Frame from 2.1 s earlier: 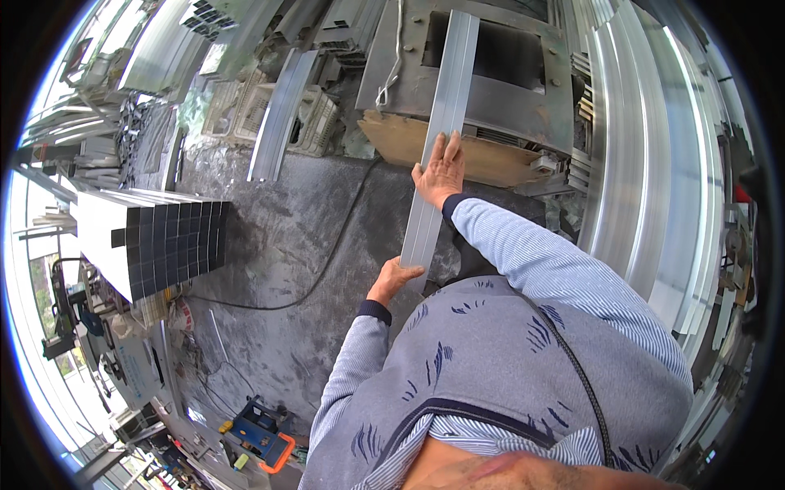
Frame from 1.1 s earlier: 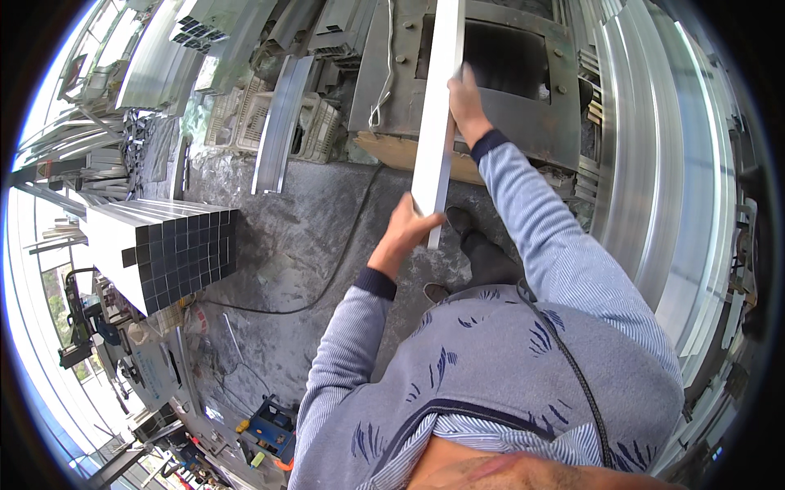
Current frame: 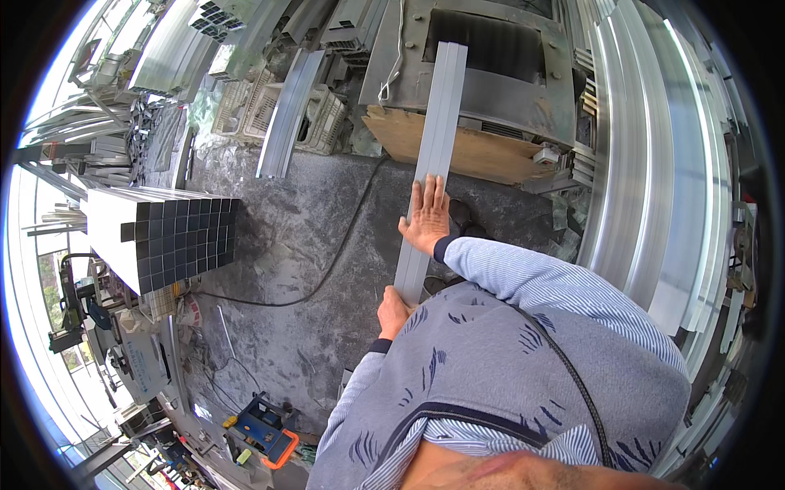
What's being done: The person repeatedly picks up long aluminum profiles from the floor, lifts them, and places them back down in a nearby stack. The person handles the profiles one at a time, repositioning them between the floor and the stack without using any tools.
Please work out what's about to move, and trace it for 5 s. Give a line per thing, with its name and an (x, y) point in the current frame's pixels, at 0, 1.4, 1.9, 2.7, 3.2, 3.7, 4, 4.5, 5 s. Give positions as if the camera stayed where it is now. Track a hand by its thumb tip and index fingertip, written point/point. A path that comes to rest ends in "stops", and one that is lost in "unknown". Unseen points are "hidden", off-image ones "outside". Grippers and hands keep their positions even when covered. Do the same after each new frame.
long grooved aluminum profile: (432, 165) (442, 115) (436, 156) (449, 35) (437, 98) (423, 157) (424, 185) (409, 224) (419, 282)
left hand: (418, 301)/(396, 296) (432, 251)/(407, 238) (418, 291)/(398, 282) (443, 133)/(418, 121) (427, 232)/(402, 218) (410, 287)/(386, 273) (413, 307)/(388, 296) (398, 339)/(375, 327) (422, 395)/(400, 387)
right hand: (404, 219)/(418, 182) (418, 155)/(432, 119) (407, 210)/(422, 171) (426, 52)/(442, 26) (411, 139)/(426, 102) (394, 200)/(412, 157) (395, 226)/(413, 182) (415, 218)/(436, 189) (414, 257)/(413, 257)

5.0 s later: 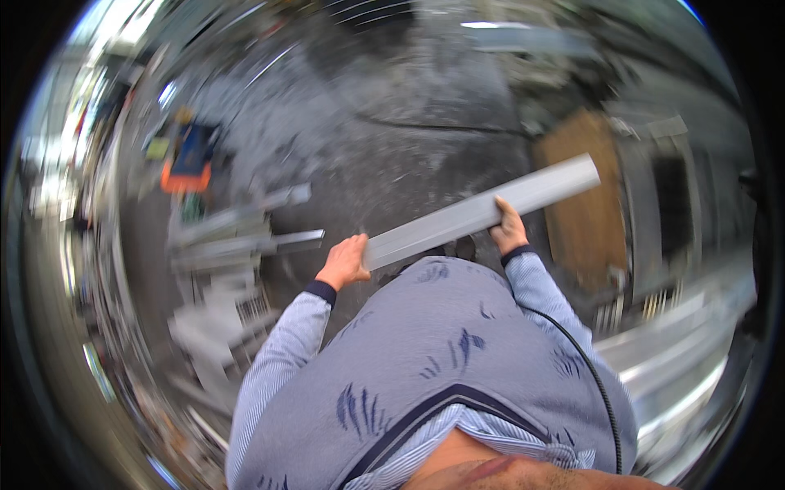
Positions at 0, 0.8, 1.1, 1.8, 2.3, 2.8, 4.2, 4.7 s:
long grooved aluminum profile: (483, 212) (284, 295) (234, 321) (203, 298) (202, 283) (206, 282) (233, 277) (234, 277)
left hand: (368, 271)/(365, 245) (312, 340)/(335, 336) (264, 361)/(281, 344) (233, 313)/(247, 305) (229, 279)/(236, 283) (227, 277)/(233, 281) (257, 272)/(259, 289) (265, 277)/(259, 284)
right hand: (498, 197)/(494, 197) (437, 206)/(438, 206) (452, 231)/(450, 227) (360, 200)/(364, 195) (347, 200)/(354, 195) (331, 272)/(344, 259) (328, 276)/(338, 261) (322, 277)/(328, 266)

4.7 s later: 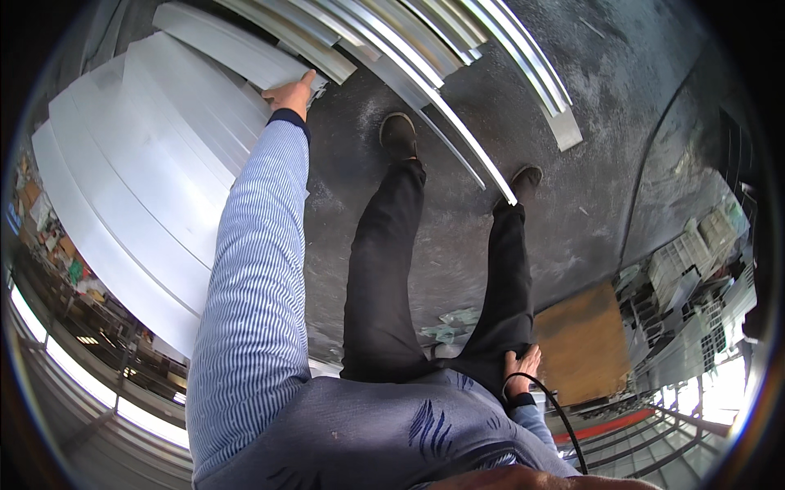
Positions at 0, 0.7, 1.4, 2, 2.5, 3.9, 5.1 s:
long grooved aluminum profile: (239, 49) (281, 71) hidden hidden hidden hidden hidden
left hand: (310, 89)/(280, 86) (397, 186)/(382, 191) (631, 281)/(626, 254) (691, 271)/(691, 252) (691, 286)/(686, 275) (695, 272)/(692, 254) (685, 316)/(682, 302)
right hand: (513, 353)/(528, 351) (515, 339)/(527, 337) (544, 343)/(539, 335) (570, 343)/(563, 335) (589, 343)/(586, 337) (629, 359)/(624, 354) (684, 308)/(680, 301)

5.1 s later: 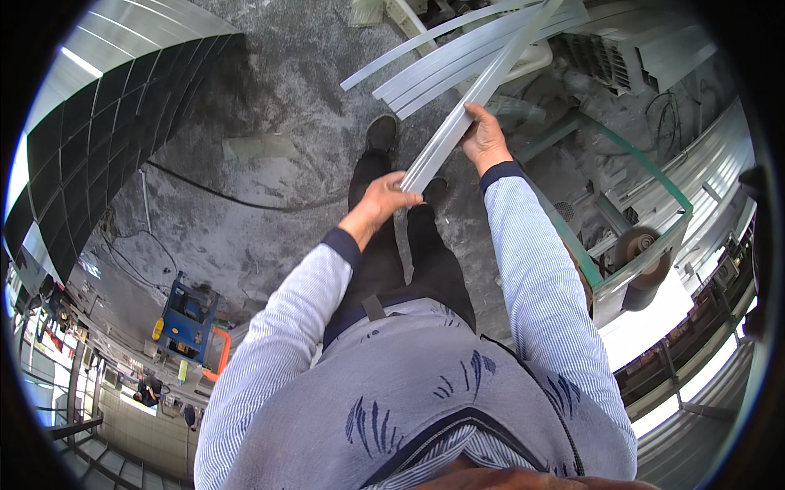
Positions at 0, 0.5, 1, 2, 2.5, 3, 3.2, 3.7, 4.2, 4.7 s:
long grooved aluminum profile: (478, 93) (589, 182) (641, 321) (582, 367) (612, 327) (641, 294) (628, 304) (573, 333) (568, 339) (625, 297)
left hand: (419, 198)/(413, 176) (415, 262)/(400, 227) (514, 339)/(516, 323) (491, 375)/(491, 358) (541, 348)/(540, 332) (584, 323)/(583, 305) (559, 330)/(560, 311) (499, 348)/(501, 334) (485, 354)/(484, 338) (572, 321)/(572, 302)
right hand: (463, 106)/(460, 104) (521, 215)/(505, 166) (581, 336)/(583, 294) (542, 374)/(546, 348) (594, 318)/(611, 303) (641, 280)/(656, 278) (617, 292)/(635, 290) (553, 323)/(575, 318) (533, 329)/(555, 324) (632, 286)/(648, 284)

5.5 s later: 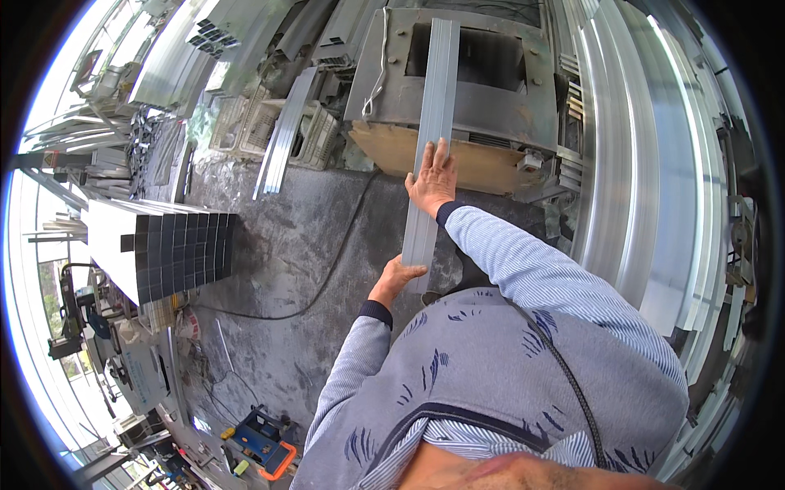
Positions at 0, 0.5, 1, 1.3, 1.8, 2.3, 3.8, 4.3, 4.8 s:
long grooved aluminum profile: (433, 145) (415, 171) (425, 87) (435, 54) (423, 126) (418, 172) (425, 134) (418, 180) (415, 207)
left hand: (428, 269)/(421, 255) (410, 305)/(405, 292) (426, 189)/(410, 179) (431, 159)/(401, 142) (422, 263)/(396, 249) (408, 306)/(385, 298) (420, 270)/(396, 255) (412, 309)/(387, 294) (408, 329)/(382, 316)
right hand: (412, 175)/(433, 143) (393, 217)/(414, 178) (422, 80)/(440, 65) (415, 66)/(430, 39) (402, 159)/(414, 124) (391, 223)/(404, 183) (403, 173)/(409, 139) (395, 216)/(403, 181) (397, 242)/(407, 202)

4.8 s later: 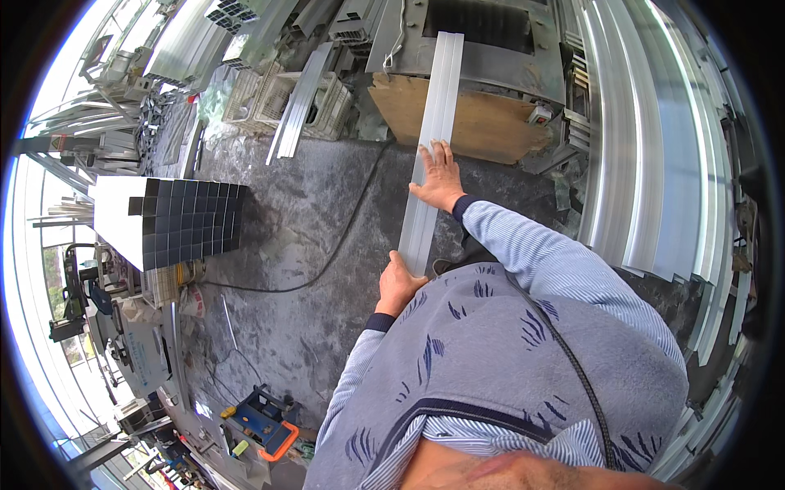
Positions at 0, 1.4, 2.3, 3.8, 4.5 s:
long grooved aluminum profile: (433, 149) (425, 172) (432, 149) (438, 113) (450, 52)
left hand: (425, 275)/(399, 262) (401, 281)/(409, 281) (432, 281)/(427, 276) (433, 244)/(428, 239) (450, 129)/(443, 131)
right hand: (415, 184)/(426, 146) (424, 208)/(430, 201) (414, 188)/(431, 151) (420, 150)/(433, 120) (433, 47)/(448, 27)

